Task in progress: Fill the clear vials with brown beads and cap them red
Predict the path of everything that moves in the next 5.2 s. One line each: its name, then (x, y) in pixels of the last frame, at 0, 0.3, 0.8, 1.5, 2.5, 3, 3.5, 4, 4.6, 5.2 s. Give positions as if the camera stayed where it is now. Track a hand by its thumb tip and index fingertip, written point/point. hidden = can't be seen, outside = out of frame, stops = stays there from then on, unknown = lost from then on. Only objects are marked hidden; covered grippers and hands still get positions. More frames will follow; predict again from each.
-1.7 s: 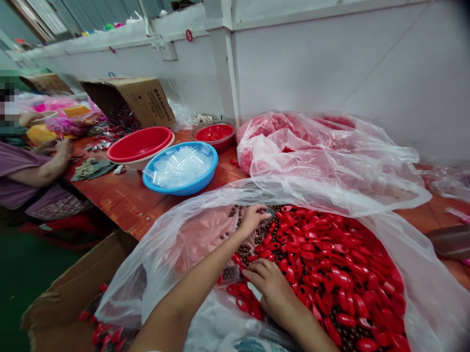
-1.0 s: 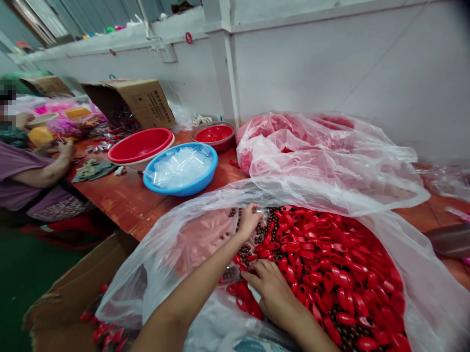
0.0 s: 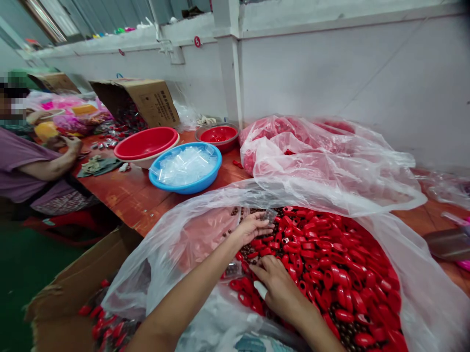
clear plastic vial: (269, 217) (258, 222) (274, 214) (268, 219) (267, 269) (262, 278) (253, 273) (252, 268) (236, 260) (230, 261)
left hand: (271, 223)/(271, 216) (260, 224)/(261, 220) (276, 218)/(276, 214) (269, 228)/(269, 218) (267, 282)/(267, 260) (260, 293)/(264, 267) (251, 289)/(254, 263) (254, 286)/(253, 257) (238, 273)/(236, 252) (233, 272)/(233, 255)
right hand: (260, 283)/(247, 270) (267, 284)/(256, 282) (264, 286)/(252, 278) (266, 286)/(254, 273) (283, 276)/(281, 251) (273, 293)/(272, 271) (271, 294)/(274, 260) (280, 278)/(274, 260) (278, 253)/(264, 245) (256, 250)/(258, 245)

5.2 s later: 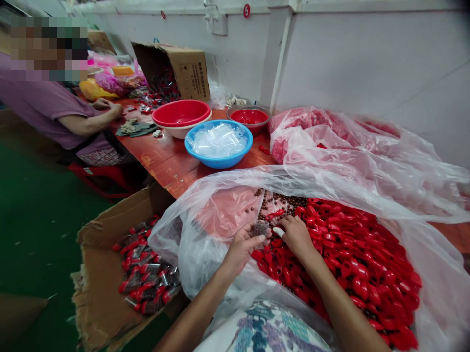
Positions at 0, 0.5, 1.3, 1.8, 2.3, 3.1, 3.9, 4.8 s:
clear plastic vial: (261, 229) (262, 232) (271, 243) (278, 249) (280, 252) (281, 253) (280, 256) (285, 260)
red vial cap: hidden hidden (296, 225) (314, 228) (305, 242) (287, 244) (284, 242) (288, 246)
left hand: (265, 237)/(263, 225) (254, 227)/(267, 225) (267, 234)/(278, 235) (275, 242)/(284, 242) (280, 245)/(285, 247) (284, 246)/(287, 239) (279, 233)/(296, 239) (283, 234)/(292, 263)
right hand: (277, 228)/(278, 225) (289, 236)/(286, 234) (294, 234)/(291, 215) (305, 233)/(310, 218) (294, 241)/(294, 236) (300, 261)/(287, 242) (286, 270)/(298, 235) (282, 268)/(290, 239)

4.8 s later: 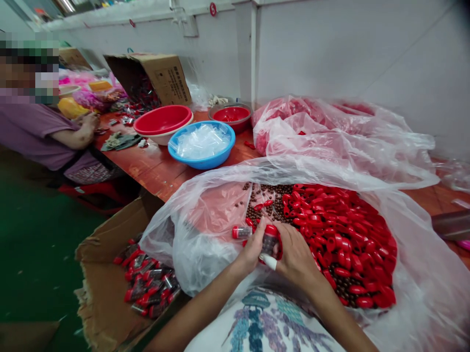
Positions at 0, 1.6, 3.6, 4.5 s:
blue plastic basin: (201, 146) (201, 146) (209, 158) (234, 150)
heap of empty clear vials: (201, 143) (201, 143) (209, 155) (240, 194)
left hand: (265, 221)/(275, 246) (102, 243)/(101, 242) (183, 168)/(180, 158) (208, 177)/(198, 157)
right hand: (268, 252)/(272, 224) (254, 220)/(243, 213) (277, 161)/(264, 146) (279, 169)/(270, 152)

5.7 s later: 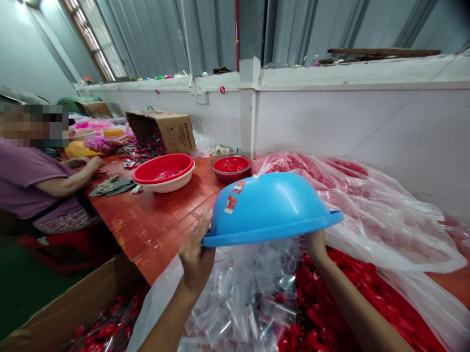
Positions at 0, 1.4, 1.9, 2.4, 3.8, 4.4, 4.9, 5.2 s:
blue plastic basin: (270, 209) (203, 196) (204, 189) stops
large translucent plastic bag: (294, 303) (294, 303) (286, 297) (301, 330) outside stops
left hand: (214, 237)/(207, 217) (191, 216)/(187, 218) (189, 215)/(188, 216) (186, 206)/(183, 198) (343, 312)/(352, 288) (286, 300)/(292, 294) (274, 287)/(276, 284) (275, 289)/(277, 275)
right hand: (306, 224)/(300, 213) (309, 245)/(303, 227) (263, 260)/(271, 231) (253, 249)/(253, 227) (367, 323)/(353, 294) outside outside outside

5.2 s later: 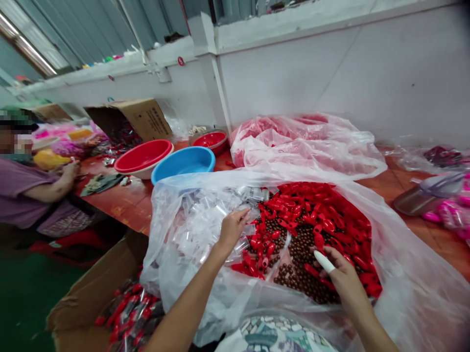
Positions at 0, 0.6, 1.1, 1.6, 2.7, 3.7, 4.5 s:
clear plastic vial: (245, 215) (252, 215) (288, 253) (298, 251) (310, 242) (304, 253) (303, 254)
red vial cap: (319, 242) (337, 257) (344, 252) (342, 254) (345, 277) (318, 243) (314, 248)
left hand: (248, 217)/(250, 209) (256, 222)/(255, 221) (289, 252)/(291, 248) (302, 249)/(301, 246) (318, 246)/(313, 242) (305, 259)/(304, 247) (305, 259)/(305, 247)
right hand: (320, 261)/(318, 249) (327, 255)/(334, 247) (336, 257)/(339, 236) (351, 252)/(337, 239) (357, 259)/(348, 247) (320, 250)/(317, 236) (315, 255)/(312, 242)

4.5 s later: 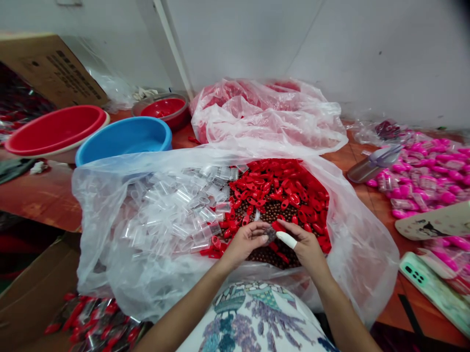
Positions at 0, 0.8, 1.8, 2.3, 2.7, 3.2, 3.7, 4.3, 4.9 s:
clear plastic vial: (268, 234) (268, 236) (265, 247) (260, 251) (263, 254) (261, 257) (254, 256) (262, 225) hidden
red vial cap: (278, 227) (275, 227) (268, 235) (264, 238) (265, 243) (263, 246) (257, 244) (260, 215) hidden
clear plastic vial: hidden hidden hidden hidden hidden hidden hidden (229, 209) (261, 222)
left hand: (269, 240)/(270, 227) (269, 240)/(270, 228) (263, 224)/(274, 226) (257, 227)/(267, 223) unknown
right hand: (279, 234)/(277, 221) (285, 240)/(275, 224) (264, 256)/(268, 226) (274, 251)/(273, 235) (263, 262)/(265, 236) (261, 265)/(263, 236) (255, 267)/(256, 239) (261, 255)/(256, 241) (264, 261)/(251, 247)

